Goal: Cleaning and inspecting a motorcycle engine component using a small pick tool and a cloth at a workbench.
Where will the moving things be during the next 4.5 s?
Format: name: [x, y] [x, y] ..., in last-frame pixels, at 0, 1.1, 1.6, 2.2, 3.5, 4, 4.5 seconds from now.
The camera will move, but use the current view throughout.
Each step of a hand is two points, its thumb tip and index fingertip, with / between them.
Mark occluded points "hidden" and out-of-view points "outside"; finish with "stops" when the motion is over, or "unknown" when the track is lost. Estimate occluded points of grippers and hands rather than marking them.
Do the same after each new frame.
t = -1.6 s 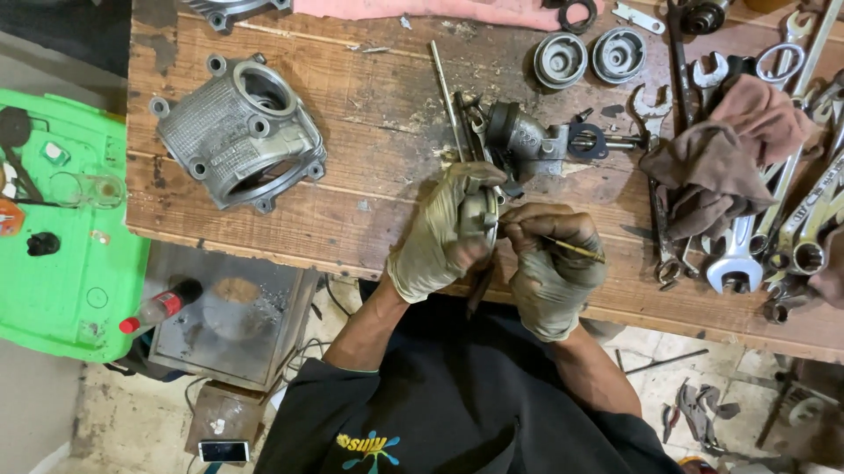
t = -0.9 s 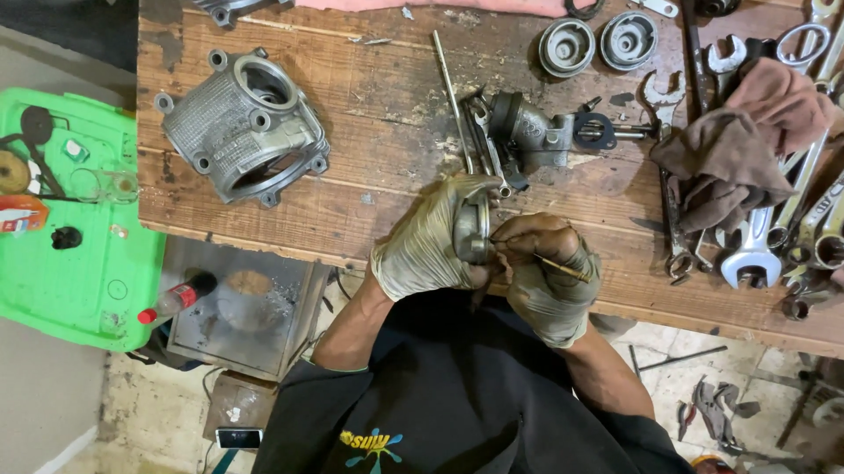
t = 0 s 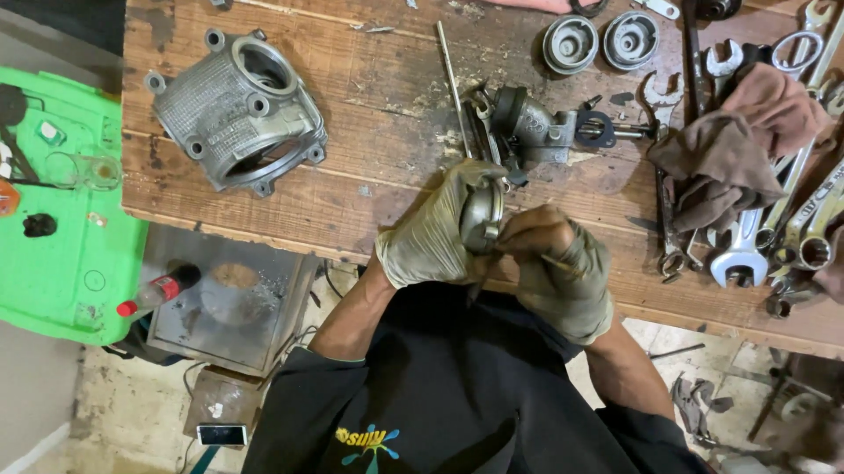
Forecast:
round metal engine cover: [481, 217] [488, 231] [493, 224] [498, 230] stops
thin metal pick tool: [543, 257] hidden [562, 220] [569, 216] [575, 236] [573, 241] [586, 231]
left hand: [494, 266]/[509, 169] [493, 259]/[511, 185] [498, 257]/[512, 184] [492, 255]/[505, 182] [496, 243]/[508, 174] stops
right hand: [507, 232]/[495, 250] [540, 210]/[527, 226] [528, 226]/[529, 220] [523, 226]/[541, 222] [537, 249]/[531, 238] [541, 241]/[545, 246] [548, 236]/[544, 240]

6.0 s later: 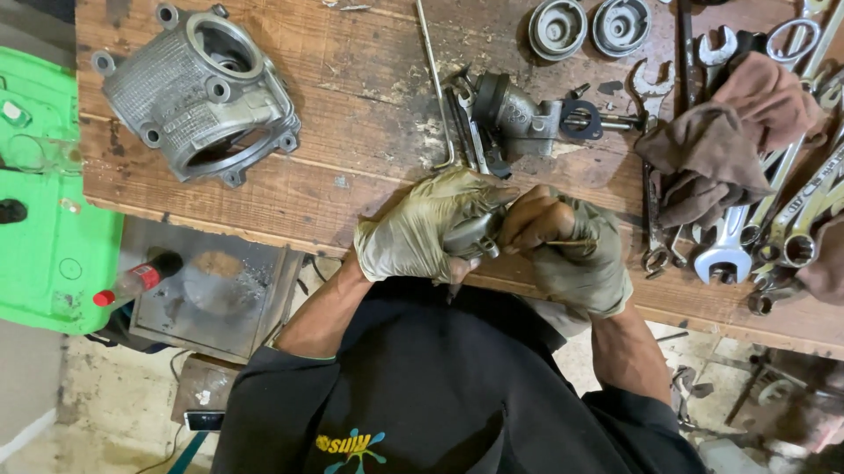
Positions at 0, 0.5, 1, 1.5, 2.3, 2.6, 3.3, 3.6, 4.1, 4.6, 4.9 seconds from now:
round metal engine cover: [472, 233] [472, 237] [477, 229] [472, 222] [476, 247] [472, 234] [480, 234] [481, 239] [478, 238] [475, 227] [456, 218]
thin metal pick tool: [551, 242] [563, 238] [556, 260] [537, 294] [614, 334] [573, 310] [571, 296] [575, 285] [580, 282] [565, 230] [542, 225]
left hand: [463, 241]/[481, 173] [461, 242]/[481, 174] [467, 241]/[487, 174] [462, 238]/[483, 169] [501, 300]/[495, 183] [492, 271]/[491, 172] [502, 254]/[507, 182] [501, 267]/[503, 198] [491, 268]/[511, 188] [494, 268]/[500, 198] [475, 249]/[482, 186]
right hand: [515, 240]/[512, 244] [528, 234]/[524, 233] [523, 233]/[517, 249] [502, 280]/[508, 268] [570, 341]/[591, 318] [520, 279]/[542, 296] [510, 251]/[531, 269] [539, 253]/[535, 267] [515, 242]/[535, 258] [521, 209]/[544, 220] [502, 210]/[520, 213]

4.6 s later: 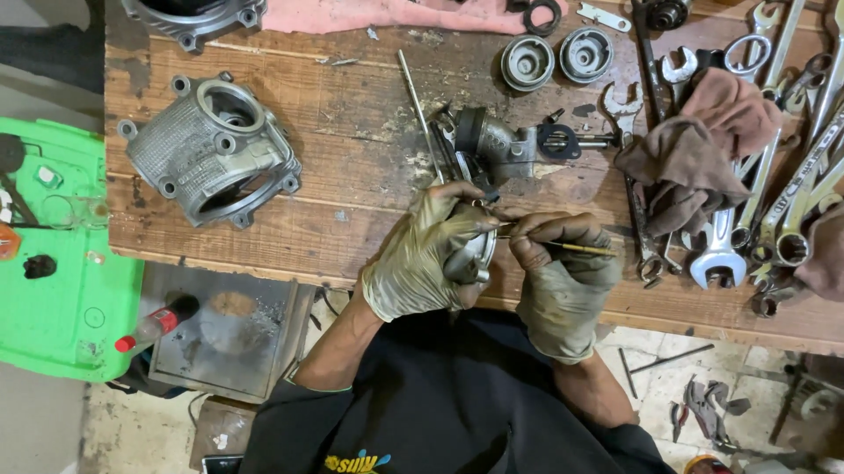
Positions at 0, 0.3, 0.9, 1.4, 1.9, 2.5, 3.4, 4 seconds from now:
round metal engine cover: [471, 249] [452, 241] [457, 253] stops
thin metal pick tool: [558, 245] [535, 242] [528, 278] [527, 273] [531, 256] [496, 309] [501, 307] [531, 245]
left hand: [492, 286]/[492, 220] [473, 270]/[474, 210] [466, 280]/[478, 217] [471, 255]/[477, 221] [468, 248]/[476, 220] [471, 247]/[477, 216] [470, 255]/[477, 224] [461, 244]/[476, 223]
right hand: [513, 228]/[537, 237] [496, 231]/[514, 232] [468, 253]/[494, 260] [479, 249]/[503, 265] [495, 236]/[506, 253] [463, 264]/[476, 289] [470, 270]/[476, 285] [489, 230]/[506, 242]

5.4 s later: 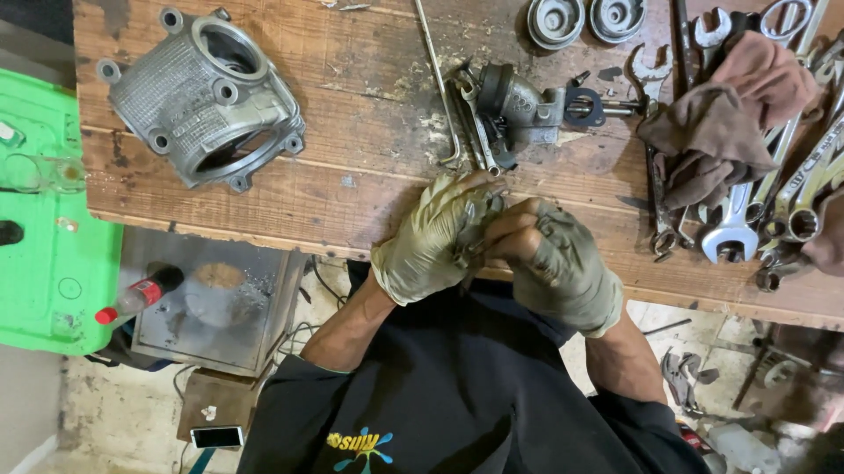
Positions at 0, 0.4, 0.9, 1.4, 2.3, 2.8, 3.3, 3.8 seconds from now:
round metal engine cover: [477, 230] [479, 234] [475, 236] [470, 231] [445, 225] stops
thin metal pick tool: hidden [562, 207] [557, 220] [548, 248] [524, 245] [528, 226] [525, 227] [509, 256]
left hand: [473, 235]/[494, 190] [474, 244]/[494, 196] [477, 245]/[496, 192] [479, 247]/[495, 189] [462, 237]/[456, 198] stops
right hand: [497, 250]/[489, 252] [511, 195]/[521, 208] [506, 209]/[521, 221] [497, 223]/[511, 231] [471, 213]/[491, 223] [482, 203]/[498, 211] [478, 205]/[492, 211] [462, 224]/[480, 234]

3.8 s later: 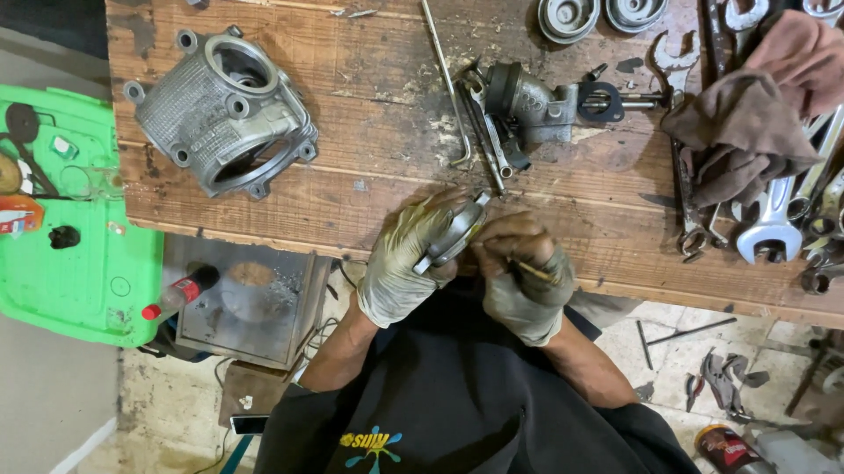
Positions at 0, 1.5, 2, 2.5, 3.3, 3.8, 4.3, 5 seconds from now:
round metal engine cover: [454, 233] [441, 197] [458, 197] [455, 174] [478, 164] [532, 116] [673, 48] [829, 111]
thin metal pick tool: [520, 263] [609, 162] stops
dirty brown rag: [737, 133] [737, 133] [737, 133] [737, 133] [737, 133] [726, 126] outside outside
left hand: [471, 247]/[463, 199] [396, 215]/[419, 142] [403, 199]/[426, 130] [395, 186]/[433, 112] [455, 127]/[503, 71] [431, 52]/[515, 31] [611, 62]/outside [804, 277]/outside
right hand: [472, 230]/[490, 241] [606, 185]/[633, 153] [564, 224]/[589, 202] [536, 230]/[545, 218] [535, 231]/[549, 214] [747, 157]/[783, 131] outside outside

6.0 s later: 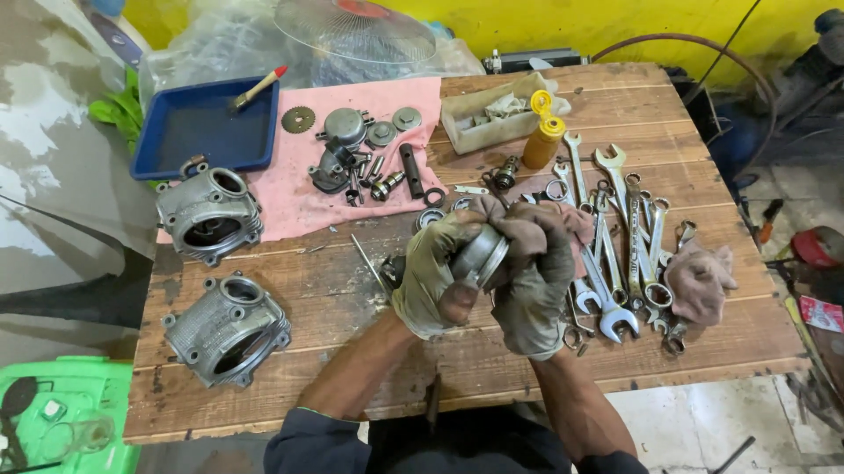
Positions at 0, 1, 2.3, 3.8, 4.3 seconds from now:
round metal engine cover: [481, 257] [496, 262] [495, 234] [479, 230] [466, 244]
dirty brown rag: [521, 237] [534, 250] [551, 228] [554, 244] [557, 277]
left hand: [497, 293]/[495, 213] [497, 312]/[501, 246] [516, 236]/[496, 189] [473, 206]/[489, 200] [440, 217]/[441, 201]
right hand: [513, 218]/[509, 218] [522, 219]/[538, 205] [535, 221]/[557, 206] [512, 263]/[528, 250] [568, 296]/[586, 251]

